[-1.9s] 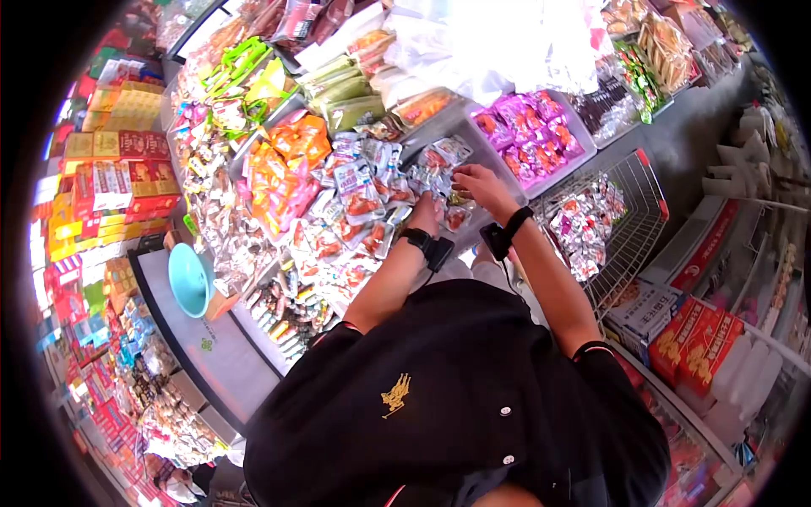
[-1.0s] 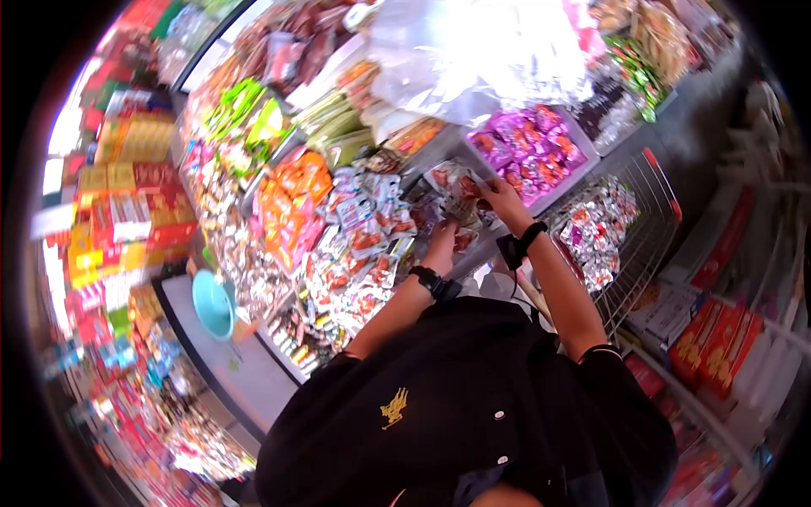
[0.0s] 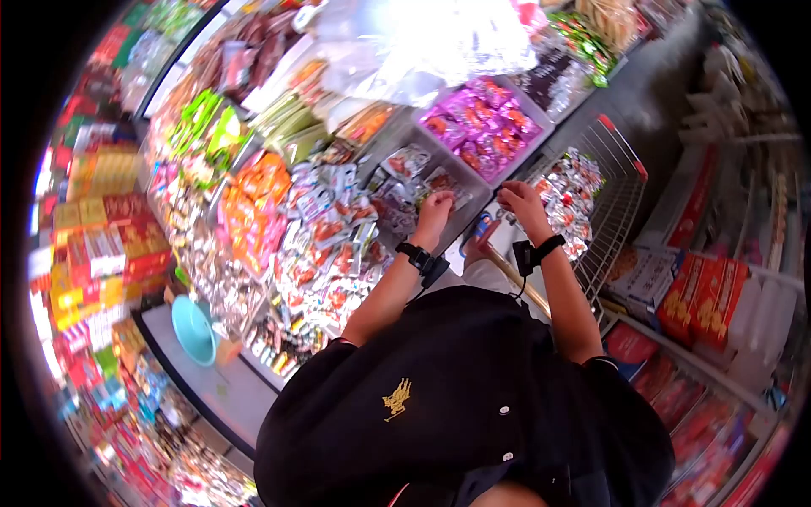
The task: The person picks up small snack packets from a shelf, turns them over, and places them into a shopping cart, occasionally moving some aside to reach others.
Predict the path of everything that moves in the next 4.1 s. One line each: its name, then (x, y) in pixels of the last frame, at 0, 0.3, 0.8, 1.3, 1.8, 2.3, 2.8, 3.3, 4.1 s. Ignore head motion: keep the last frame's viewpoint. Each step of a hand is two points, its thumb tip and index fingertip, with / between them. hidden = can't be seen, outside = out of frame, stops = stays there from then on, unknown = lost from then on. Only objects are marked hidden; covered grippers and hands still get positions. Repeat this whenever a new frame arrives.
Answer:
bunch of silver and red snack packets: hidden (396, 203) (389, 207) (416, 203) (528, 207) hidden hidden hidden hidden
bunch of silver and red snack packets: hidden hidden hidden hidden hidden hidden (395, 204) (399, 199) (520, 196)
left hand: (449, 200)/(452, 197) (405, 222)/(411, 222) (397, 212)/(398, 211) (403, 213)/(406, 210) (506, 202)/(507, 197) (503, 205)/(507, 202) (414, 223)/(415, 218) (403, 211)/(385, 201) (496, 195)/(496, 191)
right hand: (505, 190)/(503, 186) (423, 200)/(423, 197) (397, 215)/(398, 216) (435, 195)/(432, 196) (547, 216)/(553, 207) (566, 223)/(563, 217) (429, 202)/(426, 198) (407, 207)/(411, 196) (545, 202)/(541, 197)

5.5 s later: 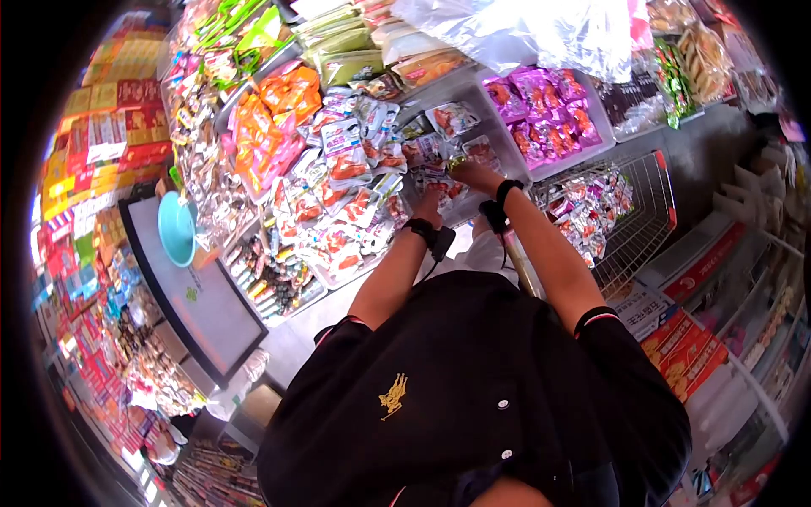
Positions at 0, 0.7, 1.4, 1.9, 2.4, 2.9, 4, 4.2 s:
bunch of silver and red snack packets: (441, 188) (460, 162) (590, 234) (591, 233) (591, 233) hidden hidden hidden
left hand: (442, 193)/(446, 188) (457, 179)/(458, 182) (604, 244)/(607, 227) (544, 246)/(549, 236) (523, 263)/(522, 233) (504, 232)/(507, 225) (426, 152)/(418, 148) (436, 155)/(431, 154)
right hand: (458, 183)/(446, 173) (484, 164)/(480, 165) (603, 272)/(616, 272) (592, 275)/(592, 266) (584, 282)/(583, 274) (581, 263)/(579, 256) (462, 163)/(464, 154) (449, 159)/(454, 149)

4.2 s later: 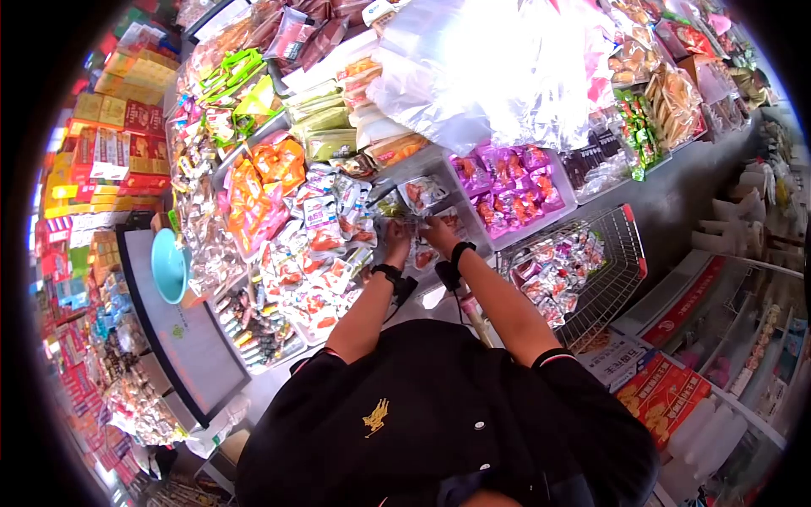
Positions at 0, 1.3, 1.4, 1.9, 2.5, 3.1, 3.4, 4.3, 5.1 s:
bunch of silver and red snack packets: (413, 231) (529, 279) (554, 290) hidden hidden hidden hidden hidden hidden
silver and red snack packet: (422, 193) (422, 193) (422, 193) (422, 193) (421, 193) (436, 209) (437, 223) (525, 280) hidden
left hand: (407, 227)/(402, 226) (513, 272)/(514, 272) (534, 281)/(534, 277) (456, 240)/(459, 237) (416, 193)/(418, 199) (415, 220)/(413, 217) (413, 232)/(411, 216) (498, 271)/(503, 263) (423, 219)/(418, 222)
right hand: (417, 231)/(423, 222) (552, 292)/(551, 287) (570, 307)/(571, 299) (542, 275)/(541, 270) (493, 245)/(493, 241) (471, 235)/(471, 231) (460, 236)/(462, 228) (546, 298)/(549, 288) (515, 256)/(510, 249)

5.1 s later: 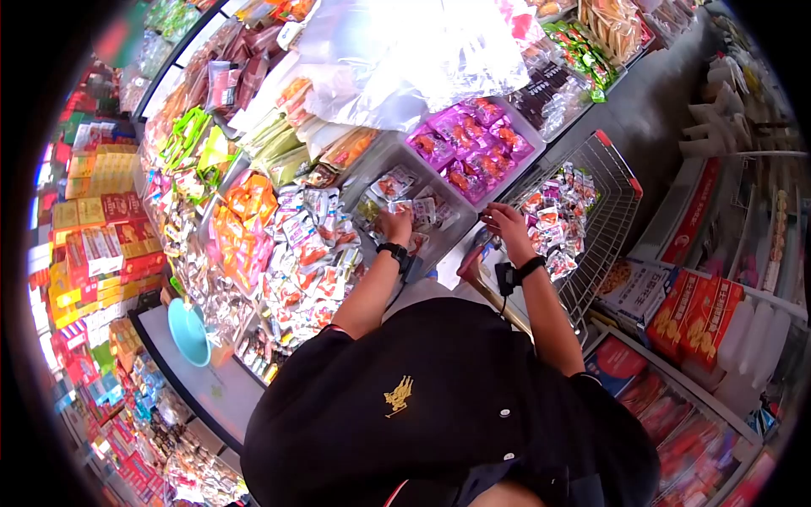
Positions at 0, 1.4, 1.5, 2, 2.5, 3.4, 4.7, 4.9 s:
silver and red snack packet: (412, 210) (552, 243) (543, 241) hidden hidden hidden hidden hidden
bunch of silver and red snack packets: hidden hidden hidden (392, 224) (397, 219) (501, 239) hidden hidden
left hand: (400, 205)/(397, 210) (464, 219)/(469, 217) (452, 220)/(457, 218) (401, 238)/(399, 240) (410, 248)/(400, 241) (483, 238)/(486, 225) (511, 322)/(506, 303) (524, 330)/(520, 310)
right hand: (495, 210)/(489, 205) (569, 264)/(570, 252) (574, 270)/(576, 260) (473, 216)/(466, 206) (411, 232)/(403, 224) (527, 235)/(528, 226) (552, 356)/(557, 352) (554, 351)/(561, 348)

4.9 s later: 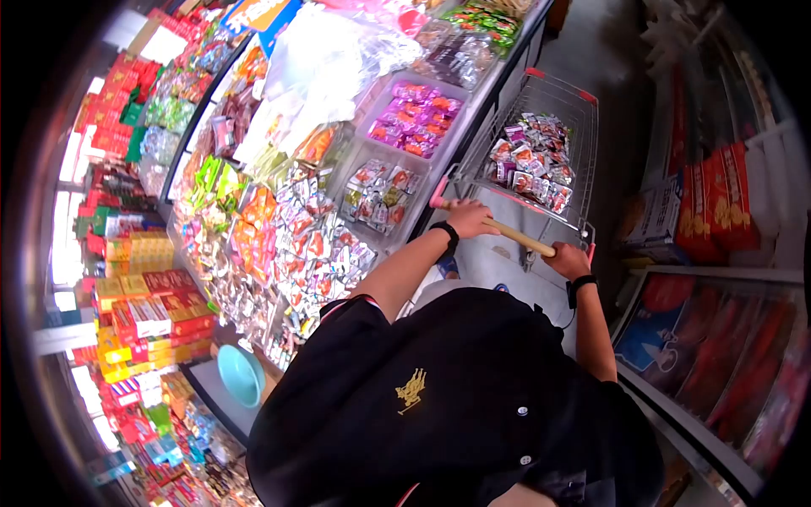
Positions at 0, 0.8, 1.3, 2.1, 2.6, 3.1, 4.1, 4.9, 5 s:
bunch of silver and red snack packets: hidden (394, 178) (394, 178) (395, 193) (393, 165) (505, 154) (528, 156) stops
bunch of silver and red snack packets: hidden hidden hidden hidden hidden (394, 212) (394, 212) (392, 205) (388, 196)
left hand: (496, 236)/(489, 222) (428, 202)/(432, 198) (392, 186)/(391, 182) (382, 174)/(381, 181) (363, 155)/(369, 154) (436, 156)/(448, 154) (388, 221)/(396, 223) (384, 202)/(388, 202) (376, 190)/(382, 192)
right hand: (545, 257)/(555, 255) (455, 206)/(459, 199) (395, 173)/(399, 171) (395, 186)/(398, 186) (395, 143)/(401, 138) (499, 133)/(501, 131) (397, 192)/(400, 191) (401, 195)/(400, 190) (396, 187)/(399, 184)

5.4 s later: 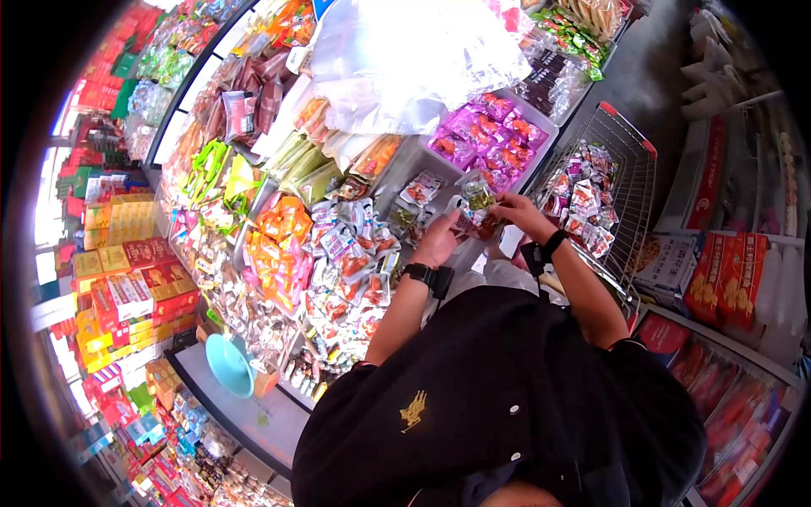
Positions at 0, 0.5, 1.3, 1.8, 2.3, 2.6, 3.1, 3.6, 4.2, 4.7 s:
bunch of silver and red snack packets: (474, 223) (510, 246) (647, 245) (644, 253) (632, 263) (639, 253) hidden hidden hidden hidden
small green snack packet: (476, 194) (550, 205) hidden hidden hidden hidden hidden hidden hidden hidden
left hand: (453, 212)/(465, 210) (500, 220)/(502, 208) (622, 228)/(620, 228) (624, 245)/(623, 246) (617, 256)/(617, 247) (622, 253)/(620, 247) (582, 244)/(580, 236) (510, 231)/(513, 225) (426, 211)/(425, 207) (416, 202)/(416, 199)
right hand: (494, 210)/(490, 206) (565, 217)/(560, 213) (656, 256)/(668, 239) (653, 251)/(648, 254) (641, 261)/(633, 259) (647, 257)/(640, 248) (644, 256)/(638, 247) (588, 234)/(579, 229) (486, 197)/(481, 195) (435, 190)/(436, 182)

